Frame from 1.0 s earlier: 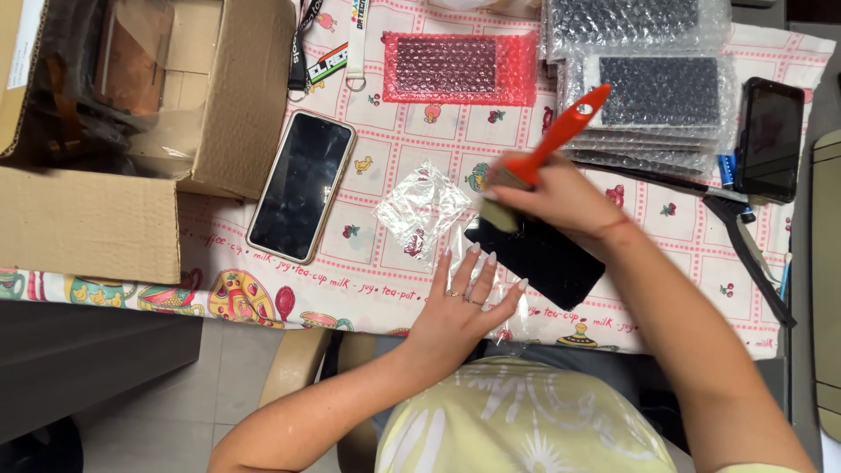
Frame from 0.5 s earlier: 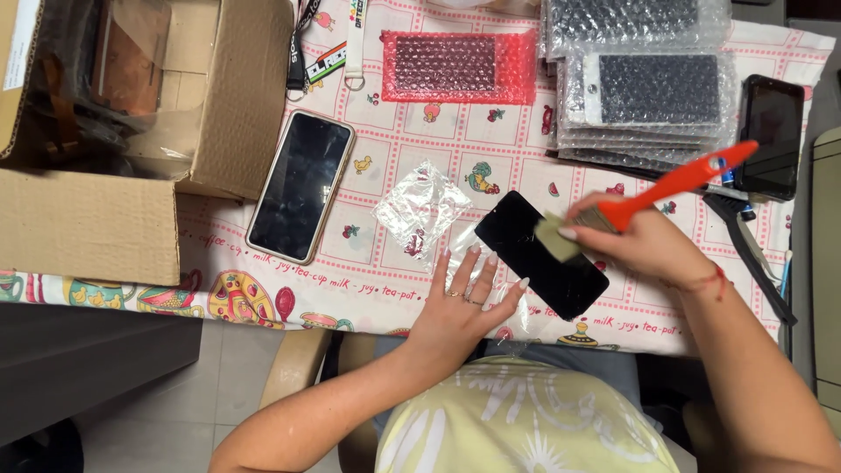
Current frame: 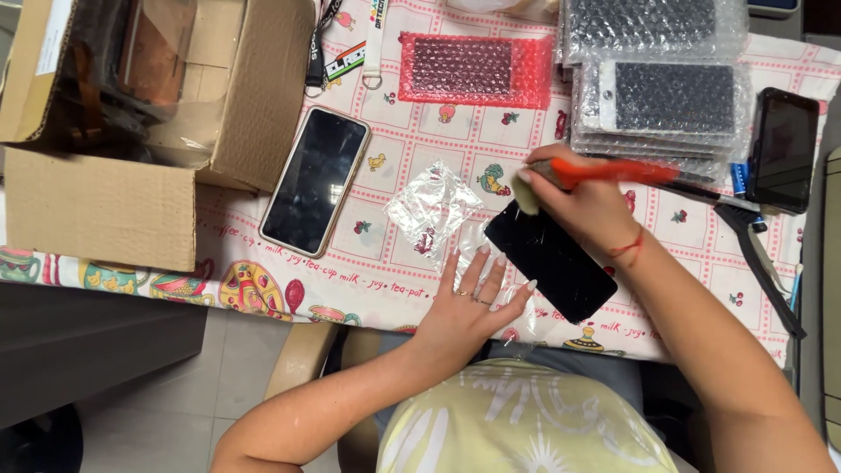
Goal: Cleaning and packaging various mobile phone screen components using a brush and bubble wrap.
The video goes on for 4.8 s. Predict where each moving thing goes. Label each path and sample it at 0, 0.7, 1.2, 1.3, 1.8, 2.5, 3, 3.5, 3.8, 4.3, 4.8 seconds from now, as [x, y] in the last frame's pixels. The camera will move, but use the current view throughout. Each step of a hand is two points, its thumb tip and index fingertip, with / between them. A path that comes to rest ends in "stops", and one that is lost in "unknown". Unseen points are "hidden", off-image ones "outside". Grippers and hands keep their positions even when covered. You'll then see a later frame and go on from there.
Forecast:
orange-handled paintbrush: [594, 172] [668, 248] [585, 277] [578, 270] [579, 296] [611, 289] [597, 322] [618, 286] [628, 299] [603, 356] [621, 312]
left hand: [514, 321]/[526, 291] [484, 308]/[531, 287] [513, 313]/[527, 290] [513, 313]/[529, 289] [509, 306]/[527, 289] [502, 299]/[530, 288] [501, 300]/[530, 291] [496, 301]/[533, 291] [494, 299]/[534, 287] [495, 304]/[530, 292] [487, 313]/[533, 285]
right hand: [523, 179]/[522, 163] [580, 237]/[566, 203] [534, 250]/[523, 231] [536, 242]/[524, 222] [529, 276]/[511, 259] [558, 270]/[542, 252] [543, 295]/[526, 281] [567, 258]/[554, 249] [577, 273]/[564, 261] [545, 327]/[538, 316] [581, 271]/[564, 262]

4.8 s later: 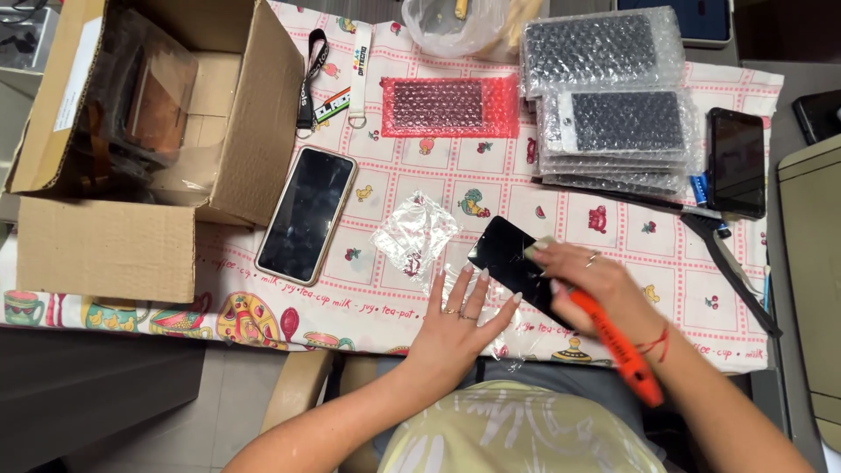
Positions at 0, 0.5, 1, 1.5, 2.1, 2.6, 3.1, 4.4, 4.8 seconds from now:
orange-handled paintbrush: [597, 319] [573, 351] [596, 332] [594, 348] [595, 304] [580, 361] [604, 357] [611, 356] [640, 323]
left hand: [475, 332]/[515, 300] [477, 333]/[511, 299] [477, 323]/[498, 285] stops
right hand: [557, 283]/[540, 276] [537, 321]/[526, 309] [561, 296]/[533, 269] [543, 318]/[526, 304] [553, 270]/[535, 252] [538, 331]/[516, 320] [556, 332]/[531, 304] [578, 320]/[563, 290] [605, 287]/[593, 266]

